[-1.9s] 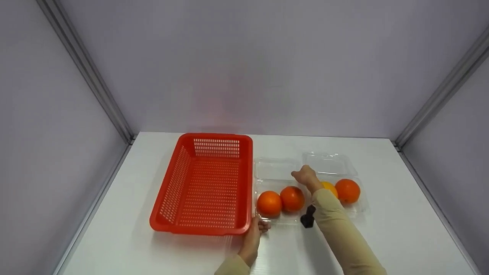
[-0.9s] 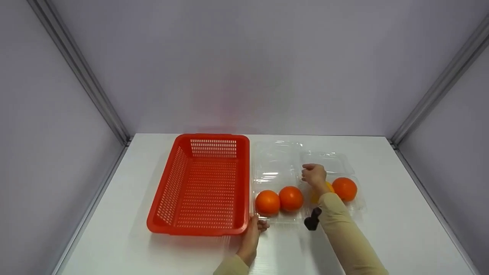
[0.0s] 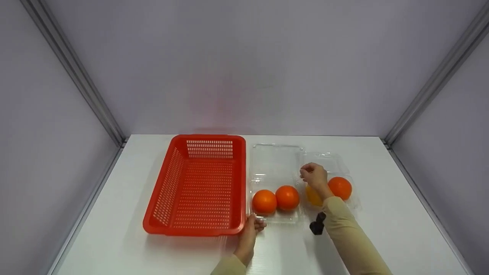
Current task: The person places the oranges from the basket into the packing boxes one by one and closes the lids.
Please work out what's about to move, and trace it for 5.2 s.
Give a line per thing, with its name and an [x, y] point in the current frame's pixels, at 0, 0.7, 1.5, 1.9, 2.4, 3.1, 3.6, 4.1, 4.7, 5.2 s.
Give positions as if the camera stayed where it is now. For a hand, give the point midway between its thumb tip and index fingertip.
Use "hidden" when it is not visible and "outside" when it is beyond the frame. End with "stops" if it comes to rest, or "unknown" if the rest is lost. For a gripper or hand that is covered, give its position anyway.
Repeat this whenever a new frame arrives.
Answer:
right hand: [301, 169] [302, 162] [305, 161] [306, 164] [307, 171] [307, 177] [307, 180] [307, 188] [308, 190] [308, 193]

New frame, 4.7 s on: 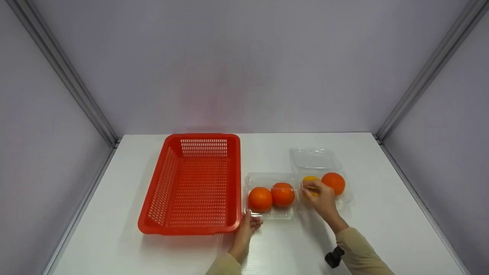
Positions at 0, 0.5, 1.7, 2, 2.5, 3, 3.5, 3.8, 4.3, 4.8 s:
right hand: [303, 186] [303, 189] [302, 199] [301, 201] [300, 203] [301, 205] [302, 205] [304, 205] [307, 208] [306, 210]

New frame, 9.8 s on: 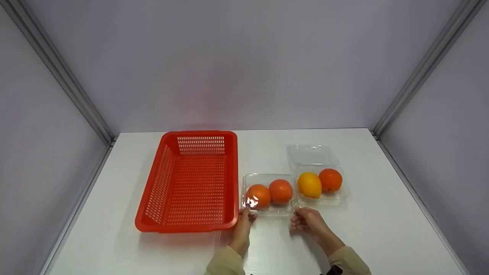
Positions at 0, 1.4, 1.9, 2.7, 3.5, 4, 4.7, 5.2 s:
clear clamshell box with two oranges: [269, 194] [267, 185] [266, 181] [264, 175] [264, 167] stops
left hand: [251, 206] [250, 195] [248, 191] [253, 204] [254, 209] stops
right hand: [294, 209] [290, 198] [285, 192] [275, 187] [274, 177] [274, 176] [281, 185] [297, 186]

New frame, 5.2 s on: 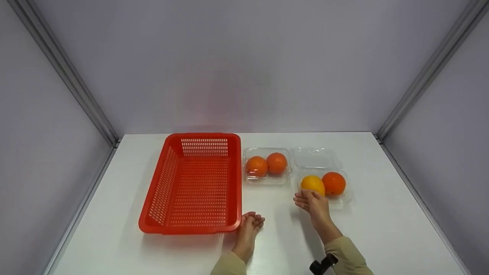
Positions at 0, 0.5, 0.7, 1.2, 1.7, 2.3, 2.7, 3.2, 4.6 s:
left hand: [257, 213] [258, 213] [258, 212] [259, 213] [259, 213] [273, 213] [277, 211] [281, 211] [282, 211]
right hand: [301, 189] [319, 188] [331, 188] [347, 191] [358, 193] [352, 193] [351, 195] [348, 202] [346, 200]

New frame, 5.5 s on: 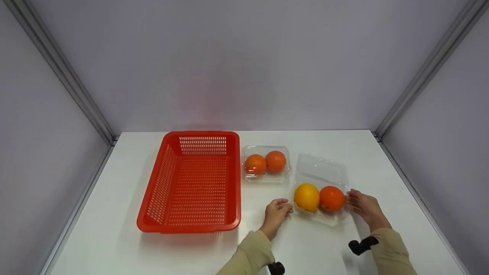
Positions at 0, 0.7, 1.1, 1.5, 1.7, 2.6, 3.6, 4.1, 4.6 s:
clear clamshell box with yellow and orange fruit: [320, 189] [320, 189] [320, 188] [320, 188] [320, 189] [317, 192] [301, 194] [294, 194] [282, 190]
left hand: [290, 202] [292, 202] [293, 203] [292, 204] [291, 205] [287, 211] [274, 214] [268, 214] [260, 214]
right hand: [346, 191] [342, 183] [342, 183] [342, 186] [342, 187] [339, 188] [322, 187] [314, 184] [305, 178]

